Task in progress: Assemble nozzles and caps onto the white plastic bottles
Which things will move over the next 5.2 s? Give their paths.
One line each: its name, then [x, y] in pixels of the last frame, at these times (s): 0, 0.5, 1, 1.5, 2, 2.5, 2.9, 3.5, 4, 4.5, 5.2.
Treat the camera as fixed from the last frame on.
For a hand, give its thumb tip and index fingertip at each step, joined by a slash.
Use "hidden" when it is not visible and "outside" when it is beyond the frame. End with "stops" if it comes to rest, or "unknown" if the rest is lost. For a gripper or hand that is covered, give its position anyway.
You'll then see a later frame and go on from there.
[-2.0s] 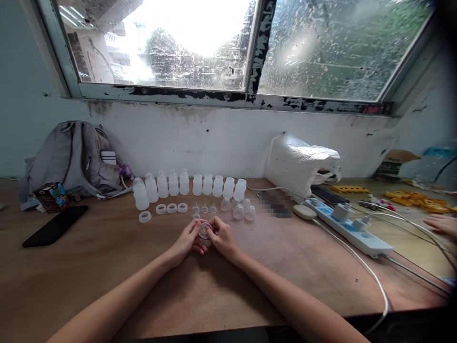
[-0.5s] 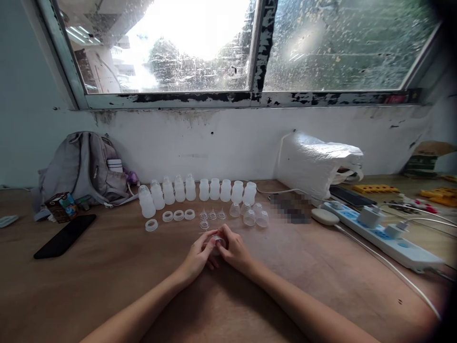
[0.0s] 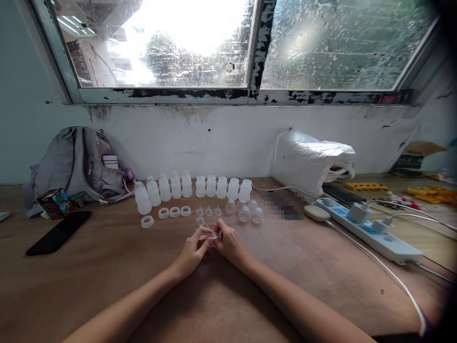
white screw ring with clear nozzle: [213, 237] [206, 231] [217, 219] [219, 219] [218, 220] [218, 221] [213, 223] [210, 226] [209, 231] [211, 236] [212, 236]
white plastic bottle: [201, 188] [201, 188] [201, 188] [203, 187] [201, 186] [196, 230] [194, 229] [197, 232] [197, 235] [199, 238] [200, 241]
left hand: [214, 239]/[215, 237] [210, 240]/[205, 226] [213, 221]/[215, 216] [203, 185]/[204, 179] [201, 184]/[200, 184] [200, 229]/[198, 223] [205, 234]/[198, 219] [204, 243]/[198, 223] [205, 246]/[201, 225] [204, 250]/[204, 228] [206, 251]/[205, 230]
right hand: [217, 238]/[215, 233] [216, 242]/[205, 225] [218, 224]/[217, 215] [219, 223]/[225, 217] [218, 226]/[220, 217] [218, 226]/[223, 220] [219, 221]/[221, 224] [217, 228]/[215, 221] [215, 230]/[217, 233] [215, 229]/[223, 241] [215, 228]/[222, 242]

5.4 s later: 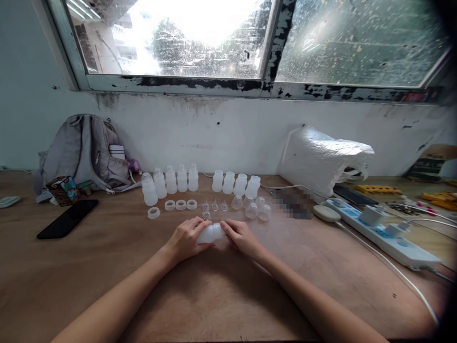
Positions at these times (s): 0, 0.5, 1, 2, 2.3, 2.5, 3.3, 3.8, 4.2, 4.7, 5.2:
white screw ring with clear nozzle: [218, 231] [222, 229] [228, 233] [224, 226] [218, 217] [217, 215] [219, 216] [221, 221] [225, 232] [229, 240] [229, 245]
white plastic bottle: [207, 234] [211, 232] [211, 258] [215, 235] [208, 226] [207, 223] [209, 224] [209, 227] [211, 235] [214, 242] [214, 246]
clear dome cap: [251, 212] [251, 212] [251, 212] [251, 212] [251, 212] [250, 207] [230, 212] [226, 219] [233, 231] [237, 240] [236, 246]
left hand: [213, 244]/[213, 223] [212, 240]/[216, 223] [217, 230]/[229, 259] [224, 242]/[216, 223] [213, 232]/[209, 215] [210, 232]/[208, 214] [212, 232]/[209, 215] [213, 235]/[210, 217] [217, 246]/[216, 223] [219, 254]/[219, 231] [218, 259]/[220, 235]
right hand: [221, 223]/[228, 236] [225, 218]/[234, 237] [226, 232]/[212, 219] [219, 226]/[214, 218] [231, 212]/[229, 205] [246, 207]/[250, 198] [240, 209]/[238, 207] [233, 217]/[232, 214] [238, 209]/[226, 222] [234, 211]/[226, 229] [227, 219]/[225, 234]

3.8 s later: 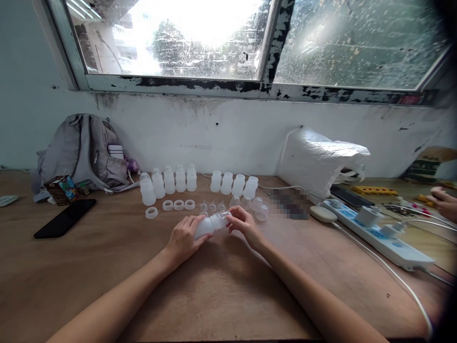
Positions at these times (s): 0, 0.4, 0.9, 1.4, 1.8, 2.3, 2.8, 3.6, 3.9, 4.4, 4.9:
white screw ring with clear nozzle: [218, 221] [222, 232] [226, 241] [226, 245] [227, 243] [222, 213] [215, 213] [212, 194] [206, 172] stops
white plastic bottle: [206, 227] [208, 235] [211, 242] [211, 246] [214, 244] [213, 227] [213, 228] [211, 208] [205, 182] stops
clear dome cap: [224, 219] [230, 231] [234, 240] [233, 246] [234, 243] [226, 207] [215, 207] [213, 187] [207, 166] [205, 168] [203, 167]
left hand: [210, 235]/[207, 217] [214, 246]/[214, 223] [216, 254]/[216, 231] [215, 259]/[217, 235] [221, 258]/[220, 234] [210, 233]/[212, 211] [220, 245]/[207, 209] [217, 193]/[214, 183] [210, 166]/[207, 161] [208, 169]/[206, 166] [198, 185]/[197, 178]
right hand: [230, 217]/[229, 214] [235, 210]/[223, 222] [231, 211]/[223, 229] [224, 220]/[222, 235] [222, 222]/[223, 233] [236, 210]/[228, 212] [232, 214]/[222, 215] [232, 213]/[224, 218] [232, 212]/[224, 217] [230, 212]/[223, 218] [227, 215]/[221, 221]

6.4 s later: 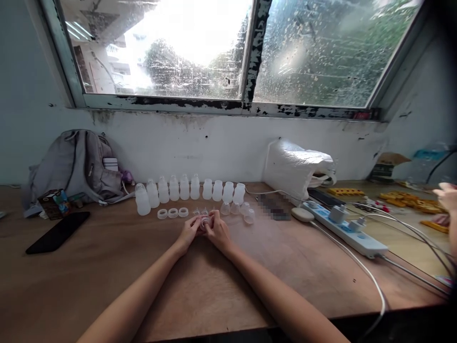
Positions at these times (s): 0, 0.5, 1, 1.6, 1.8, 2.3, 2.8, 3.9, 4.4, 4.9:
right hand: [206, 222]/[209, 216] [208, 224]/[209, 221] [208, 223]/[209, 221] [208, 223]/[209, 222] [208, 222]/[209, 222] [210, 223]/[210, 222] [204, 222]/[207, 223] [202, 225]/[200, 222] [207, 224]/[202, 224] [206, 224]/[203, 226]

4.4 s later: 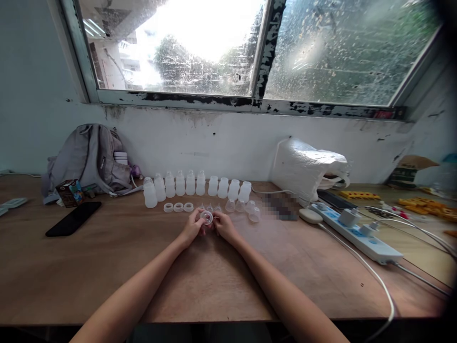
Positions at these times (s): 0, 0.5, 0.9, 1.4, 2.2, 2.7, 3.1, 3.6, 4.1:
white screw ring: [206, 218] [204, 215] [203, 217] [204, 218] [207, 218] [206, 218] [199, 210] [190, 205] [191, 206]
clear silicone nozzle: [206, 219] [205, 216] [203, 213] [204, 216] [205, 216] [202, 218] [194, 211] [185, 206] [187, 207]
white plastic bottle: [213, 187] [213, 187] [213, 187] [213, 187] [213, 187] [213, 187] [213, 187] [212, 186] [212, 201]
left hand: [209, 218]/[208, 214] [204, 215]/[206, 213] [207, 220]/[207, 212] [202, 221]/[206, 207] [206, 214]/[205, 214] [204, 213]/[205, 213] [194, 205]/[196, 208] [183, 201]/[187, 207] [185, 203]/[188, 209]
right hand: [212, 219]/[206, 219] [211, 219]/[208, 221] [210, 217]/[208, 213] [208, 223]/[207, 213] [205, 222]/[206, 213] [207, 222]/[206, 212] [215, 202]/[215, 197] [215, 184]/[214, 179] [217, 192]/[218, 187]

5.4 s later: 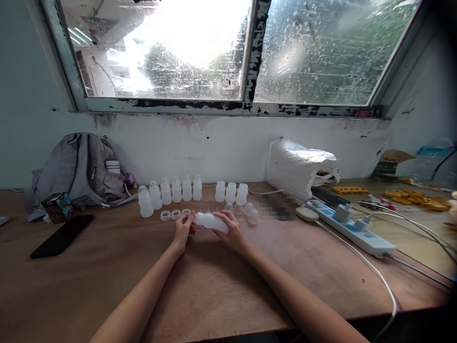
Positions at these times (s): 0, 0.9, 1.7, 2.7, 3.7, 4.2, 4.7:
white screw ring: [199, 219] [197, 221] [195, 224] [195, 229] [201, 210] [192, 206] [200, 208]
clear silicone nozzle: [194, 219] [192, 219] hidden [188, 222] [197, 205] [190, 201] [200, 203]
white plastic bottle: [214, 223] [212, 225] [206, 231] [207, 242] [211, 225] [196, 223] [200, 226]
right hand: [215, 229]/[213, 214] [212, 231]/[214, 219] [207, 238]/[204, 224] [208, 231]/[207, 240] [213, 222]/[211, 224] [244, 207]/[241, 209] [246, 212]/[244, 210]

